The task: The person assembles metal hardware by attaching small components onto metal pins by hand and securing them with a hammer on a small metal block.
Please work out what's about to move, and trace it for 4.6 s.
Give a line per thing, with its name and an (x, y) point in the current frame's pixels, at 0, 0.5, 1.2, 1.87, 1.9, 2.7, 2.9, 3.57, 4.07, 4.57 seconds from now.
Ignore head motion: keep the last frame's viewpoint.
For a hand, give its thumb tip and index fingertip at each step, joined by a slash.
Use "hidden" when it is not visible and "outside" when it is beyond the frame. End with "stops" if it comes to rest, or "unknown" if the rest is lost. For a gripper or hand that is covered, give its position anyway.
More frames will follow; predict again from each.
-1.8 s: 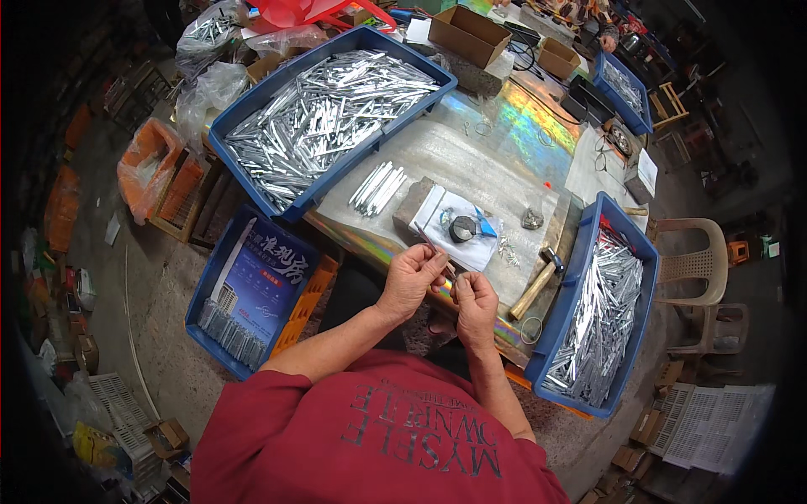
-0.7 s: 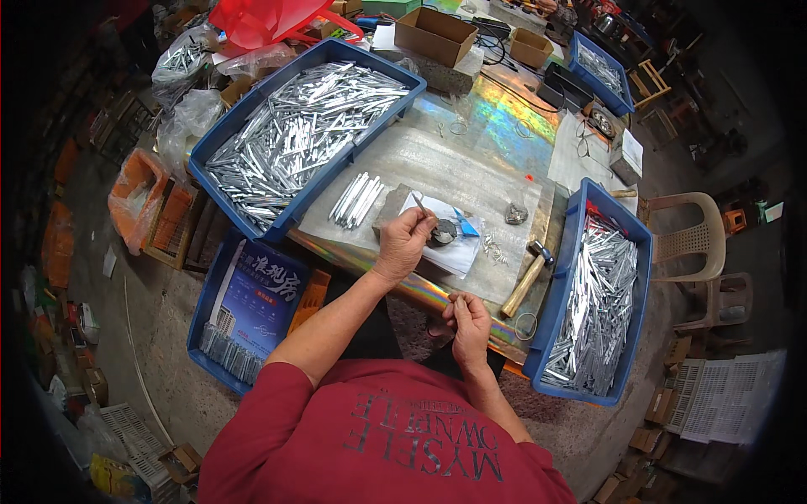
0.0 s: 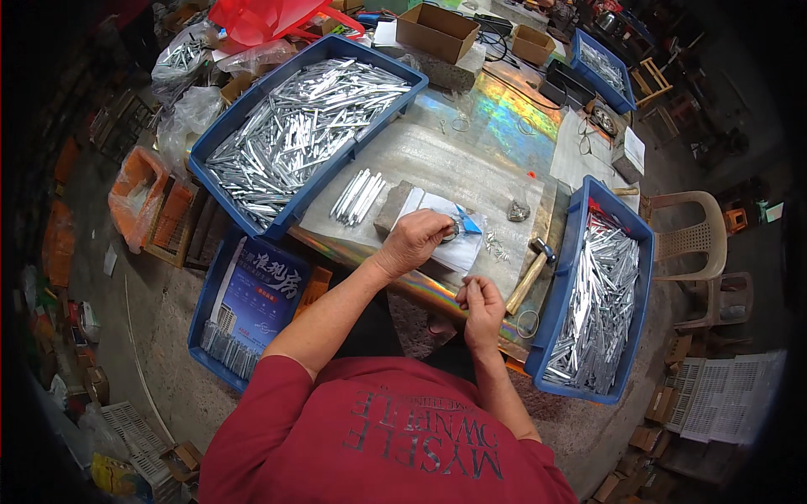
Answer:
wooden-handled hammer: (530, 275) (530, 275) (530, 275) (541, 273) (544, 270) (476, 251) (529, 242) (539, 252) (524, 274) (522, 282)
slim silver metal pin: (450, 227) (449, 233) (447, 241) (450, 245) (449, 245) (454, 244) (450, 244) (450, 242) (446, 231) (461, 273)
left hand: (449, 229)/(448, 224) (448, 231)/(447, 225) (449, 228)/(445, 224) (448, 233)/(447, 230) (448, 232)/(447, 229) (451, 229)/(450, 224) (446, 232)/(446, 227) (448, 230)/(446, 225) (445, 222)/(446, 216) (456, 269)/(456, 266)
right hand: (471, 281)/(463, 280) (450, 226)/(453, 214) (492, 272)/(508, 252) (525, 288)/(536, 275) (525, 287)/(536, 273) (499, 286)/(513, 248) (522, 288)/(541, 246) (532, 270)/(546, 246) (515, 286)/(530, 272) (461, 283)/(471, 261)

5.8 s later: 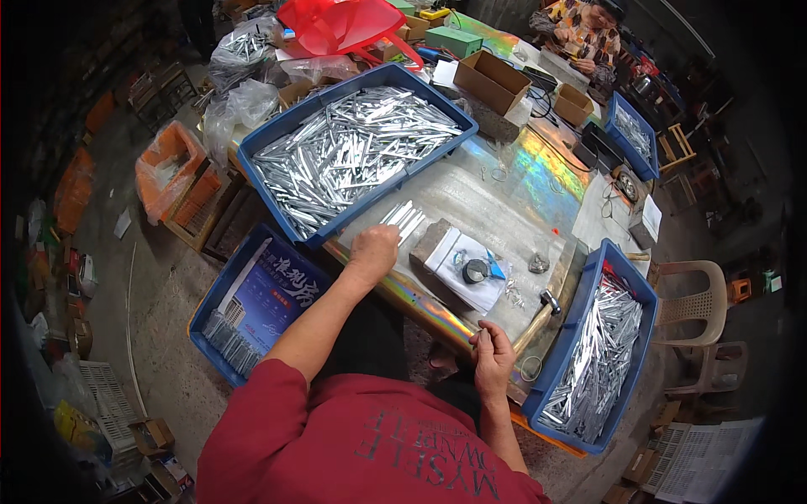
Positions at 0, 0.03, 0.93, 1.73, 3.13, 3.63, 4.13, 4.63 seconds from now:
slim silver metal pin: hidden hidden hidden (336, 168) (466, 309) (459, 330) (454, 316) (453, 314)
left hand: (396, 238)/(392, 238) (396, 238)/(393, 238) (346, 197)/(341, 190) (330, 171)/(328, 169) (449, 300)/(453, 296) (445, 339)/(447, 337) (447, 332)/(449, 329) (447, 331)/(449, 329)
right hand: (484, 331)/(481, 321) (484, 332)/(481, 321) (478, 333)/(472, 327) (471, 335)/(465, 329) (489, 318)/(485, 314) (489, 323)/(487, 318) (526, 305)/(526, 305) (529, 304)/(532, 303)

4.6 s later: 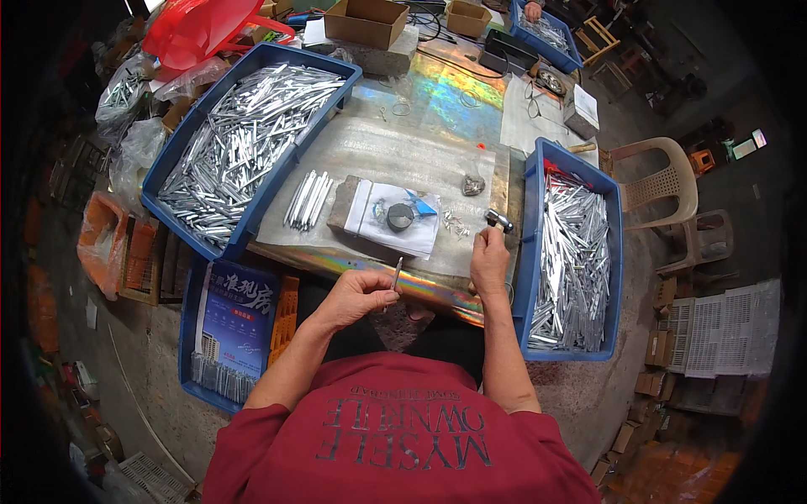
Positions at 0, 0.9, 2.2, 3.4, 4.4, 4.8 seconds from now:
slim silver metal pin: (396, 275) (398, 260) (378, 257) (371, 219) (409, 214) (409, 216)
left hand: (396, 295)/(399, 292) (404, 274)/(405, 279) (384, 258)/(389, 257) (379, 220)/(384, 222) (407, 213)/(404, 208) (407, 217)/(405, 212)
right hand: (479, 235)/(482, 232) (415, 270)/(413, 274) (410, 276)/(403, 282) (414, 270)/(402, 269) (437, 234)/(433, 226) (405, 212)/(406, 206)

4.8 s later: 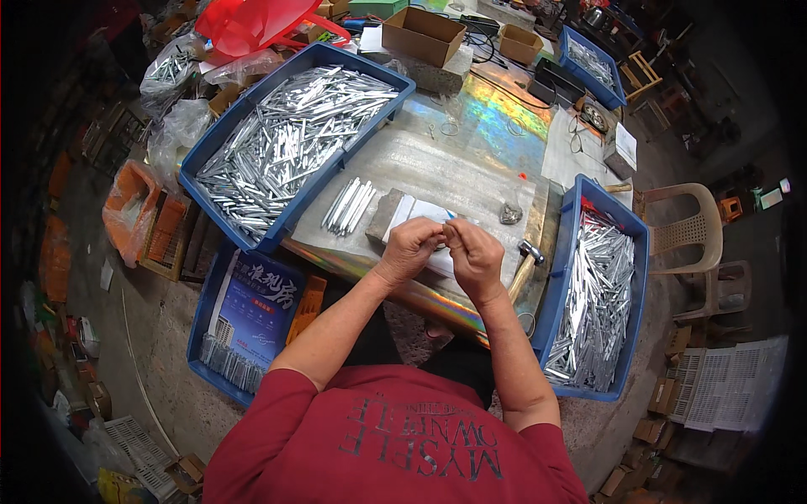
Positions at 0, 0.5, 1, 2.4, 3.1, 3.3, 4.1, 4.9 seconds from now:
wooden-handled hammer: (521, 276) (521, 276) (519, 278) (558, 249) (527, 268) (521, 275) (515, 272) (515, 280)
slim silver metal pin: (446, 237) (445, 240) (447, 250) (446, 251) (443, 244) (437, 242) (436, 233) (426, 239)
left hand: (444, 237)/(442, 232) (444, 236)/(440, 231) (445, 238)/(442, 233) (444, 238)/(442, 234) (441, 233)/(438, 229) (437, 232)/(435, 227) (431, 218)/(429, 215) (436, 240)/(436, 244)
right hand: (444, 232)/(445, 226) (449, 274)/(455, 252) (513, 289)/(524, 278) (531, 295)/(552, 252) (527, 277)/(533, 258) (517, 280)/(521, 267) (505, 288)/(514, 268) (462, 266)/(470, 243)

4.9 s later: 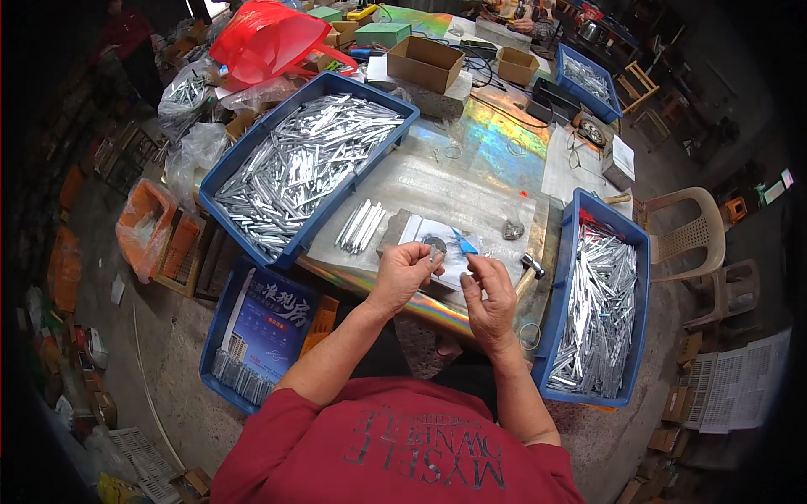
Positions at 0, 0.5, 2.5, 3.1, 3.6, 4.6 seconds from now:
slim silver metal pin: (432, 255) (450, 293) hidden hidden hidden hidden
slim silver metal pin: hidden hidden hidden (339, 222) (434, 298) (406, 287)
left hand: (442, 254)/(442, 259) (447, 294)/(441, 291) (306, 209)/(302, 207) (322, 224)/(321, 224) (414, 296)/(416, 287) (417, 292)/(421, 292)
right hand: (466, 278)/(473, 257) (447, 291)/(451, 285) (474, 313)/(464, 313) (470, 306)/(462, 304) (456, 307)/(454, 309) (491, 270)/(490, 270)

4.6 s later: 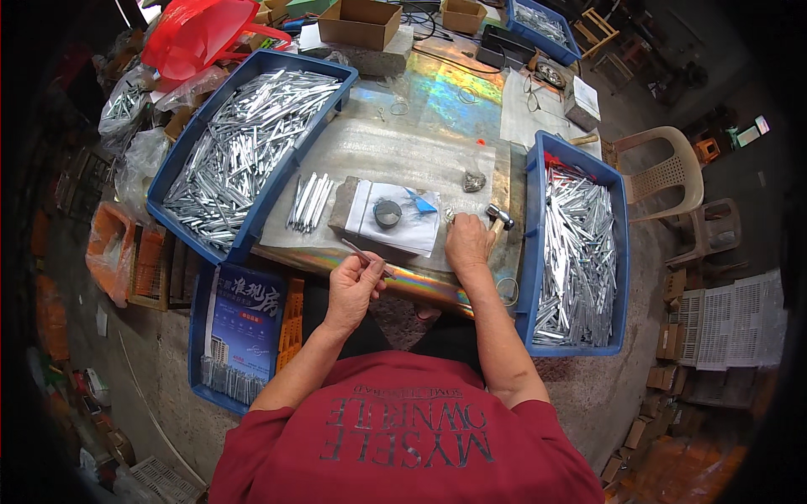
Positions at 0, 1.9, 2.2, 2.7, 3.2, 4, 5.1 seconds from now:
slim silver metal pin: (366, 258) (391, 260) (386, 255) (383, 251) (377, 251) (365, 204) (393, 211)
left hand: (379, 262)/(383, 261) (394, 257)/(399, 258) (390, 253)/(394, 255) (389, 251)/(393, 251) (382, 251)/(386, 252) (377, 202)/(378, 202) (393, 208)/(390, 208)
right hand: (457, 226)/(457, 226) (412, 279)/(419, 263) (412, 270)/(420, 257) (412, 265)/(419, 250) (409, 265)/(418, 248) (428, 276)/(427, 261) (397, 227)/(394, 215)

